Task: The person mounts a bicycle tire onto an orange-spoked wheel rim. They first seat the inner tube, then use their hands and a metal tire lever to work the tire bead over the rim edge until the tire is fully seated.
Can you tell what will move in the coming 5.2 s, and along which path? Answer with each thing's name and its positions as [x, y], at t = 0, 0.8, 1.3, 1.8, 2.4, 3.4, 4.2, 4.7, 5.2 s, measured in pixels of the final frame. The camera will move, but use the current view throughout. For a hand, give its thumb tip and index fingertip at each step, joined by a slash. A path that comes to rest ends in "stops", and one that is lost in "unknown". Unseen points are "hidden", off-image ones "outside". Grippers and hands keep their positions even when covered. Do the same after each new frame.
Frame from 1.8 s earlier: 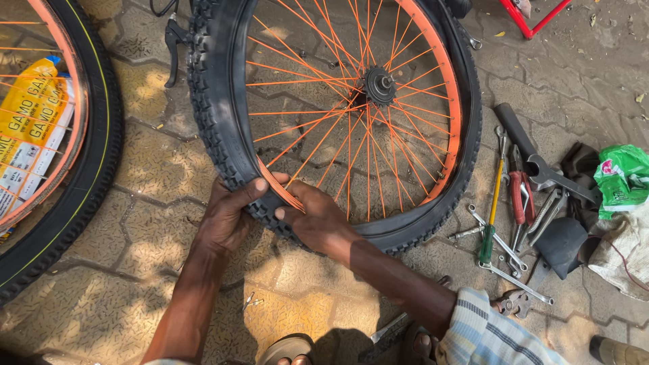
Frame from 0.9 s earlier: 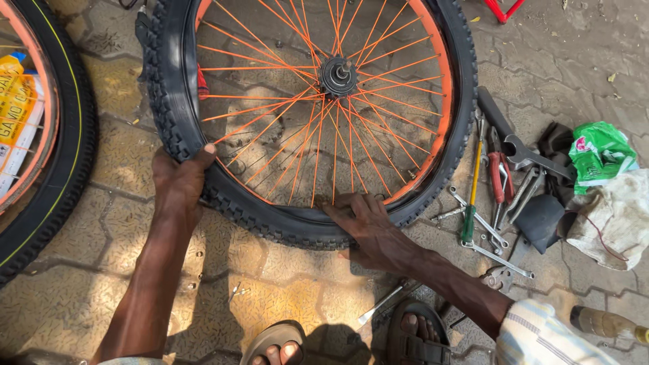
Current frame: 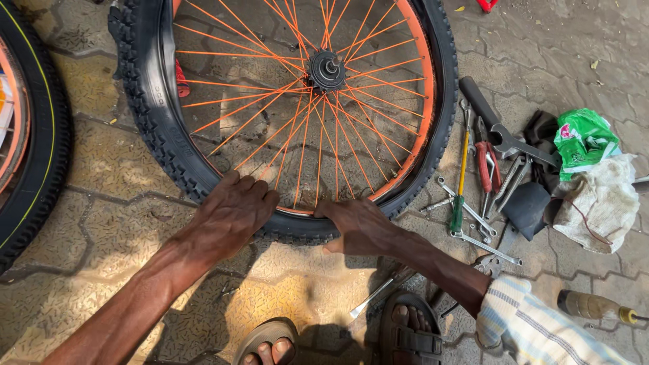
left hand: [255, 211]/[273, 194] [241, 184]/[229, 183] [229, 173]/[214, 159] [176, 134]/[182, 140] [178, 129]/[171, 131] [155, 81]/[136, 92] [207, 158]/[182, 152] [250, 199]/[223, 190] [230, 192]/[197, 168]
right hand: [328, 255]/[320, 217] [292, 230]/[290, 208] [276, 225]/[278, 205] [260, 221]/[268, 186] [300, 224]/[310, 209] [296, 236]/[295, 207] [314, 248]/[316, 218] [277, 220]/[285, 212] [254, 216]/[257, 207]

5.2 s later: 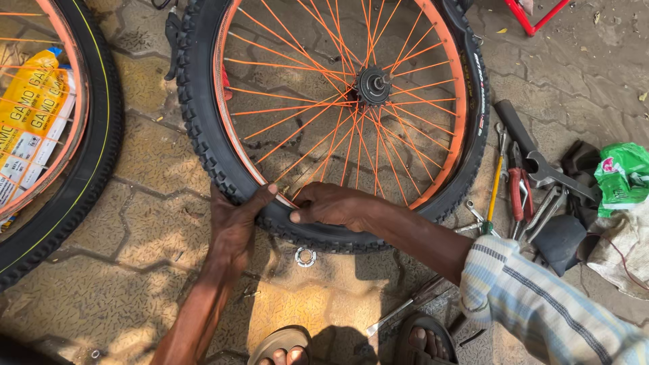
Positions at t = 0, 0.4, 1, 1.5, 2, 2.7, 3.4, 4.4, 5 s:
left hand: [274, 191]/[245, 165] [255, 176]/[234, 159] [236, 157]/[237, 159] [230, 158]/[231, 151] [232, 176]/[228, 173] [228, 86]/[193, 104] [215, 81]/[210, 105] [268, 163]/[235, 174] [257, 229]/[283, 192]
right hand: [291, 217]/[293, 208] [280, 215]/[288, 207] [289, 223]/[290, 210] [284, 223]/[288, 211] [295, 232]/[298, 217] [267, 189]/[275, 159] [263, 196]/[272, 183] [324, 236]/[334, 214] [309, 254]/[309, 210]

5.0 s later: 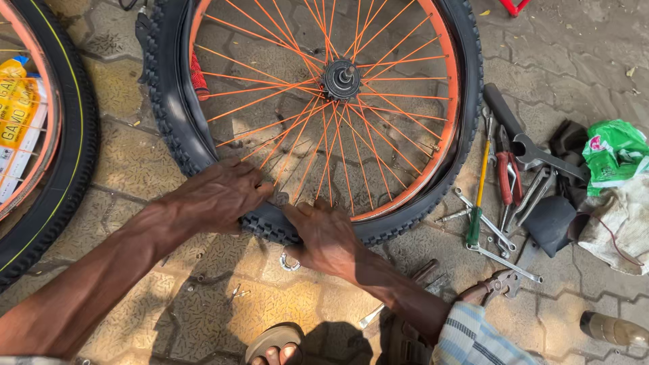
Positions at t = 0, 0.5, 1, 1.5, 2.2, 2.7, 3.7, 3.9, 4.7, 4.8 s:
left hand: [234, 233]/[258, 195] [239, 193]/[243, 202] [241, 199]/[256, 195] [256, 234]/[263, 212] [255, 241]/[261, 220] [259, 249]/[273, 212] [233, 176]/[217, 172] [229, 176]/[214, 165] [196, 145]/[198, 144] [193, 144]/[191, 142]
right hand: [288, 254]/[284, 210] [288, 236]/[282, 209] [329, 260]/[315, 206] [358, 260]/[349, 226] [358, 252]/[340, 230] [305, 259]/[305, 225] [269, 222]/[284, 202] [267, 223]/[264, 199] [227, 196]/[233, 179] [227, 199]/[232, 177]

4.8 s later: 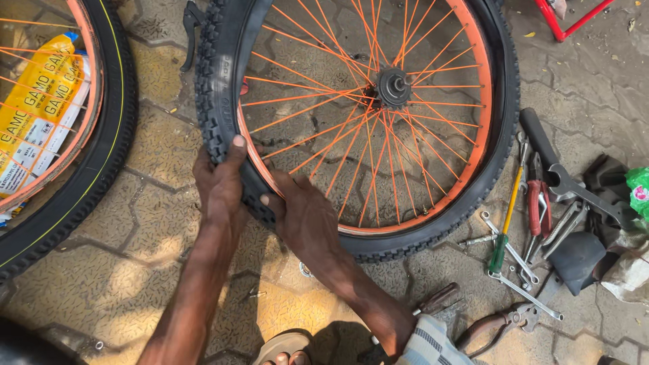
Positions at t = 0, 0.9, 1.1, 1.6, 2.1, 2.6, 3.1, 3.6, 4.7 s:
orange-spoked bicycle wheel with knobby black tire: [387, 90] [373, 90] [374, 93] [380, 92] [382, 96] [384, 97] [385, 96] stops
left hand: [241, 138]/[236, 136] [223, 115]/[206, 110] [221, 104]/[199, 92] [222, 87]/[201, 76] [226, 74]/[203, 67] [226, 72]/[194, 60] [227, 73]/[202, 66] [235, 43]/[198, 37] [245, 108]/[198, 92]
right hand: [269, 197]/[276, 176] [308, 236]/[312, 212] [327, 243]/[334, 220] [321, 247]/[324, 219] [340, 264]/[338, 233] [324, 247]/[337, 242] [326, 245]/[332, 218] [313, 227]/[307, 213] [325, 262]/[331, 228]

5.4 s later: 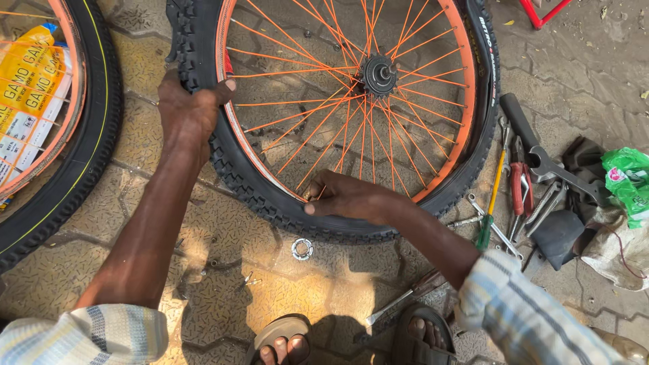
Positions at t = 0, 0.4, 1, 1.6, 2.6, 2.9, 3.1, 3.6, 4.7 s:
left hand: [235, 88]/[205, 73] [239, 78]/[186, 71] [270, 177]/[267, 160] [267, 158]/[249, 152] [262, 158]/[245, 146] [261, 159]/[246, 147] [264, 160]/[250, 146] [264, 160]/[243, 145] [256, 162]/[240, 149]
right hand: [306, 212]/[312, 194] [299, 214]/[297, 203] [272, 196]/[272, 185] [280, 190]/[293, 161] [296, 205]/[310, 198] [301, 210]/[301, 200] [302, 206]/[303, 201] [291, 208]/[292, 204] [279, 202]/[287, 202]

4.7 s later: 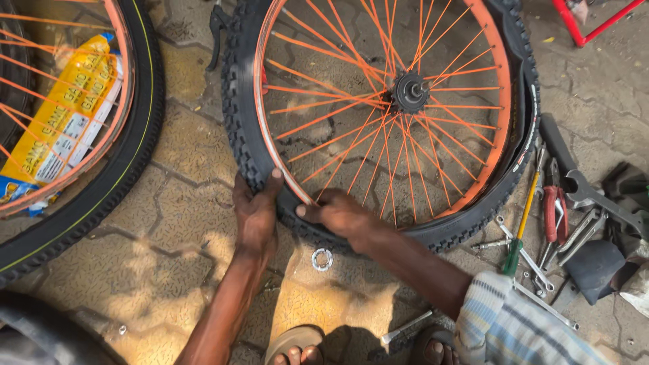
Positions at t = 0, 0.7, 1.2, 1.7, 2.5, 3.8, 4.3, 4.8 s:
left hand: [277, 170]/[262, 157] [272, 135]/[259, 135] [273, 136]/[258, 133] [277, 159]/[257, 149] [289, 190]/[272, 176] [207, 254]/[183, 230] [215, 268]/[190, 240] [209, 210]/[190, 190]
right hand: [296, 210]/[304, 211] [300, 216]/[308, 219] [304, 220]/[326, 216] [299, 173]/[305, 173] [300, 188]/[291, 181] unknown

